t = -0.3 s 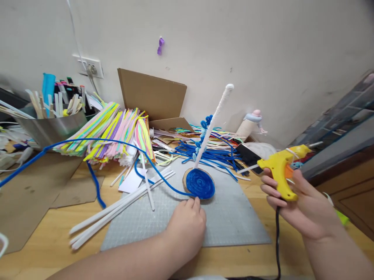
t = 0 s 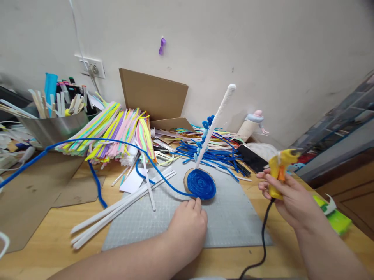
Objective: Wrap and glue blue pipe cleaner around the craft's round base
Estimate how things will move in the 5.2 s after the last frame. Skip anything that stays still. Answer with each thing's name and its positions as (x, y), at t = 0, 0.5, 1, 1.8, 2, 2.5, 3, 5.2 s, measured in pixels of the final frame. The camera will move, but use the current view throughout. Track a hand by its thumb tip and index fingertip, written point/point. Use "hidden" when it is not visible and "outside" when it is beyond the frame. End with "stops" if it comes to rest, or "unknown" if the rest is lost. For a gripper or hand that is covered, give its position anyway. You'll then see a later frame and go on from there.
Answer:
yellow hot glue gun: (279, 169) (259, 174) (222, 184) (217, 191) (216, 192) (215, 190) (212, 189) (203, 173)
right hand: (266, 175)/(267, 172) (248, 184)/(245, 182) (214, 190)/(215, 193) (211, 198)/(207, 197) (210, 198)/(207, 198) (209, 197)/(205, 196) (205, 194)/(203, 194) (197, 180)/(203, 183)

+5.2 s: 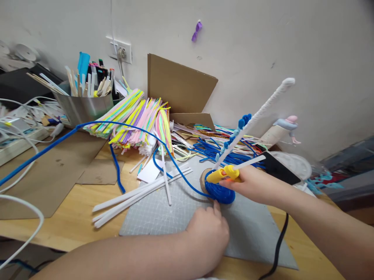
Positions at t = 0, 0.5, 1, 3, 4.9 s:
yellow hot glue gun: (225, 174) (219, 171) (218, 167) hidden (274, 195)
long blue pipe cleaner: (123, 124) (122, 124) (122, 124) (122, 123) (130, 128)
left hand: (220, 233)/(219, 220) (220, 232)/(219, 220) (221, 232)/(219, 219) (220, 230)/(220, 218) (205, 177)/(209, 169)
right hand: (221, 181)/(225, 185) (216, 178)/(226, 183) (214, 172)/(225, 175) unknown

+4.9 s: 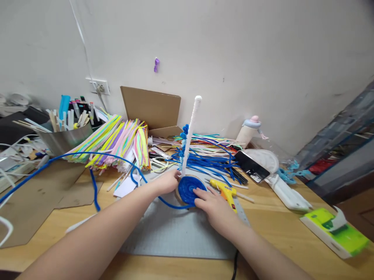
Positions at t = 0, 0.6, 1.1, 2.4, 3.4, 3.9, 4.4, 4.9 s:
craft with round blue base and white stem: (191, 189) (191, 193) (192, 194) (191, 194) (190, 198) (189, 196) (192, 193) (190, 192)
long blue pipe cleaner: (102, 153) (95, 225) (93, 220) (85, 205) (80, 210) (80, 198) (80, 204) (85, 207)
left hand: (178, 186)/(184, 177) (185, 230)/(190, 221) (183, 216)/(185, 219) (174, 194)/(173, 193) (173, 199)/(171, 197) (174, 196)/(183, 185) (179, 203)/(177, 192) (181, 202)/(178, 196)
right hand: (205, 204)/(195, 207) (203, 208)/(197, 209) (203, 207)/(198, 211) (196, 209)/(198, 212) (203, 214)/(201, 217) (202, 212)/(200, 217) (203, 199)/(199, 191) (189, 210)/(191, 188)

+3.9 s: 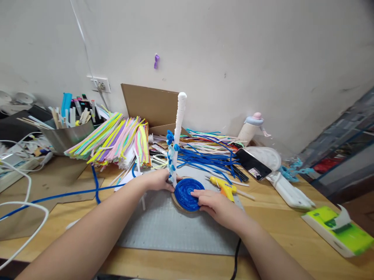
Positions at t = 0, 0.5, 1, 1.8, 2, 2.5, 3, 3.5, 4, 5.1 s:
craft with round blue base and white stem: (189, 193) (191, 190) (190, 188) (190, 189) (190, 189) (193, 185) (192, 186) (192, 185) (192, 184) (189, 190)
long blue pipe cleaner: (82, 192) (81, 198) (86, 201) (86, 202) (85, 203) (84, 203) stops
left hand: (173, 192)/(183, 182) (178, 199)/(176, 189) (180, 198)/(177, 192) stops
right hand: (201, 208)/(199, 213) (203, 195)/(198, 188) (188, 206)/(190, 185) (187, 206)/(189, 185) (188, 205)/(189, 185) (186, 206)/(180, 194) (189, 204)/(180, 196) (190, 204)/(181, 200) (187, 201)/(182, 196) (192, 187)/(196, 200)

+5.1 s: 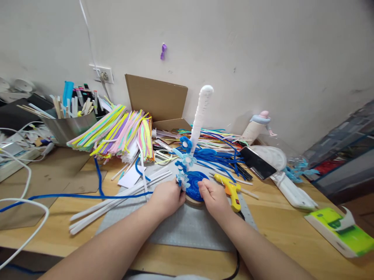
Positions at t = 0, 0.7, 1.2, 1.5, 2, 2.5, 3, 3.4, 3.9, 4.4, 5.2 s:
left hand: (183, 191)/(181, 188) (182, 192)/(181, 188) (182, 191)/(181, 188) (183, 192)/(181, 188) (184, 193)/(182, 188) (184, 192)/(181, 188) (184, 192)/(182, 188) (184, 192)/(182, 188) (184, 192)/(183, 187) (185, 191)/(182, 190) (175, 192)/(175, 187)
right hand: (198, 183)/(201, 196) (194, 192)/(185, 191) (195, 197)/(189, 202) (191, 195)/(189, 192) (191, 197)/(190, 194) (200, 191)/(189, 193) (197, 198)/(188, 193) (195, 196)/(190, 194) (190, 193)/(191, 193) stops

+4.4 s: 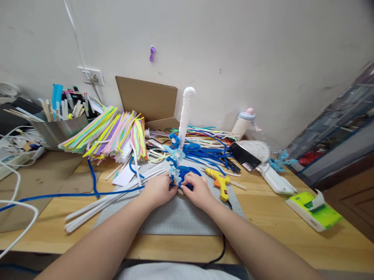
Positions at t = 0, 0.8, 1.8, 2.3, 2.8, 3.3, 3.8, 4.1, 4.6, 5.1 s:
yellow hot glue gun: (221, 182) (221, 182) (221, 182) (221, 182) (221, 182) (221, 182) (221, 182) (221, 182) (210, 173) (220, 177)
craft with round blue base and white stem: (187, 176) (186, 177) (187, 176) (187, 177) (187, 177) (187, 179) (187, 178) (184, 176) (177, 176) (176, 175)
long blue pipe cleaner: (82, 194) (80, 194) (81, 195) (80, 195) (81, 194) (82, 194) (78, 196) (79, 199) (84, 207) (86, 204)
left hand: (177, 186)/(174, 185) (168, 186)/(168, 182) (175, 198)/(179, 192) (176, 199)/(180, 194) (175, 201)/(181, 187) (179, 203)/(184, 200) (169, 188)/(170, 188) (171, 183)/(174, 180) (172, 196)/(181, 175) (180, 195)/(175, 189)
right hand: (183, 187)/(184, 188) (181, 187)/(184, 187) (182, 188)/(184, 187) (182, 188)/(184, 188) (189, 184)/(185, 185) (191, 192)/(190, 189) (180, 196)/(179, 180) (188, 194)/(181, 188) (206, 172)/(201, 173) (219, 182)/(225, 175)

